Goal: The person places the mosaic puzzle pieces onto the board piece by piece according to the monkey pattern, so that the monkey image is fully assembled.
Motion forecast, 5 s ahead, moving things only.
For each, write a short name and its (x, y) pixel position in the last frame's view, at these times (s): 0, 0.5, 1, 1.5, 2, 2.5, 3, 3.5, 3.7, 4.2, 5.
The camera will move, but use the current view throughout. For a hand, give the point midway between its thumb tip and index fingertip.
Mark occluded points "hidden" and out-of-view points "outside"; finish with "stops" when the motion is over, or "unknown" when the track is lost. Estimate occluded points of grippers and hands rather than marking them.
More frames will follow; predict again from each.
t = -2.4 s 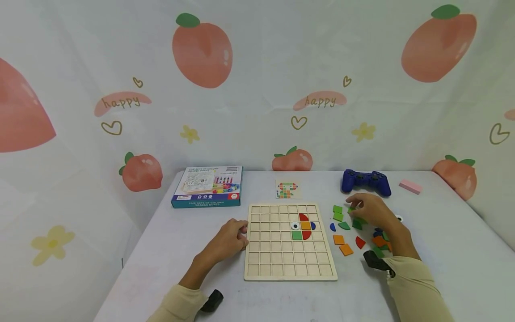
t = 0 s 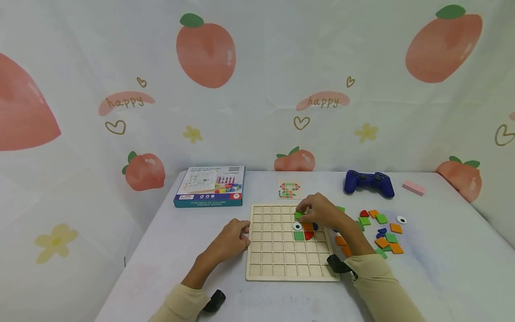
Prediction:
light green square tile: (341, 209) (341, 209) (341, 209) (341, 209) (341, 209) (341, 209) (344, 209) (346, 208) (345, 208) (328, 206) (300, 210)
right hand: (295, 217) (293, 216) (293, 216) (295, 214) (314, 208) (333, 209) (341, 208) (345, 210) (345, 210) (327, 208) (299, 211)

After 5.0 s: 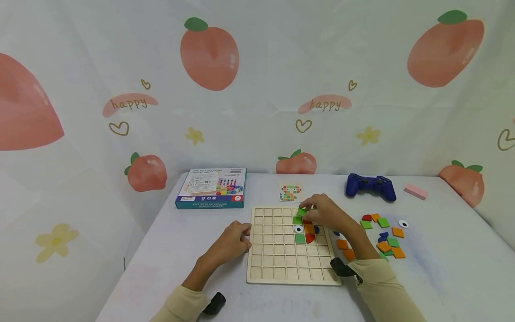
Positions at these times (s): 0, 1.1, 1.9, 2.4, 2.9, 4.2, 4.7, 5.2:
light green square tile: (302, 212) (288, 218) stops
light green square tile: (343, 220) (343, 220) (343, 220) (343, 220) (343, 220) (343, 218) (327, 212) (309, 213)
right hand: (300, 214) (286, 220) (294, 214) (315, 211) (332, 215) (342, 220) (326, 216) (306, 214)

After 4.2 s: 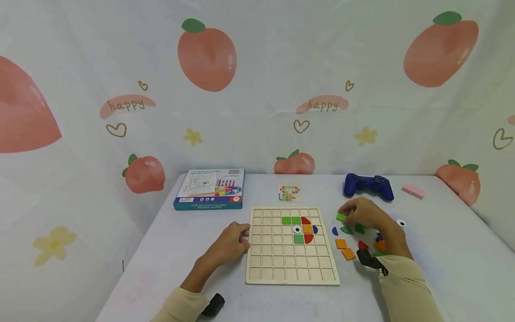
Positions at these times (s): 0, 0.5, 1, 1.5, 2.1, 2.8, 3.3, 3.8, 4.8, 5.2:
light green square tile: (341, 217) (326, 212) (307, 213) (291, 215) (278, 217) stops
right hand: (340, 220) (324, 216) (305, 214) (290, 217) (275, 220) (273, 222) (283, 217) (313, 211) (364, 215) (367, 218)

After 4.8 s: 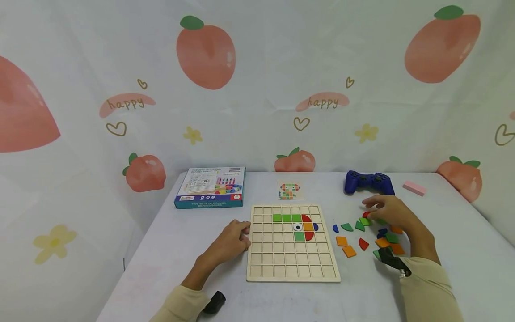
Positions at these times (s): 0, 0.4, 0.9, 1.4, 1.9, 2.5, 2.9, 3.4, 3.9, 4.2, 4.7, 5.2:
red quarter-circle tile: (366, 215) (367, 215) (366, 214) (357, 209) (341, 208) (321, 213) (306, 215) (287, 216) (272, 217) (268, 218) stops
right hand: (365, 212) (368, 215) (367, 216) (357, 214) (339, 213) (318, 215) (305, 217) (285, 218) (271, 220) (267, 221) stops

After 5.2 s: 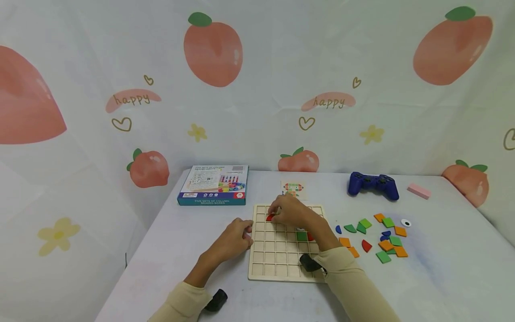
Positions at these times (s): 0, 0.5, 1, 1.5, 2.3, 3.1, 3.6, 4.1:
orange square tile: (379, 217) (379, 217) (379, 217) (379, 217) hidden (380, 217) (379, 216) (366, 212)
right hand: (269, 219) (285, 216) (309, 213) (331, 210) (368, 212) (381, 217) (380, 218) (365, 215)

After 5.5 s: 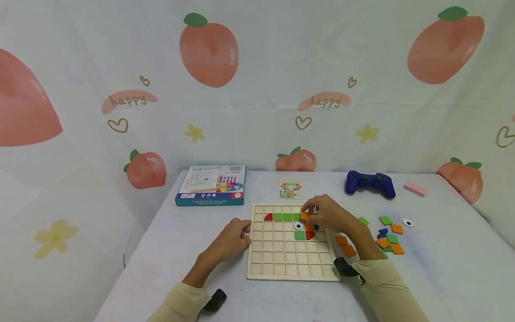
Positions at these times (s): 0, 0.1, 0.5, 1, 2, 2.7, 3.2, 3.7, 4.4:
orange square tile: (305, 216) (302, 217) (286, 219) (272, 223) (267, 225) stops
right hand: (301, 218) (298, 219) (282, 223) (269, 226) (267, 227) (301, 222) (324, 223) (333, 229) (335, 230)

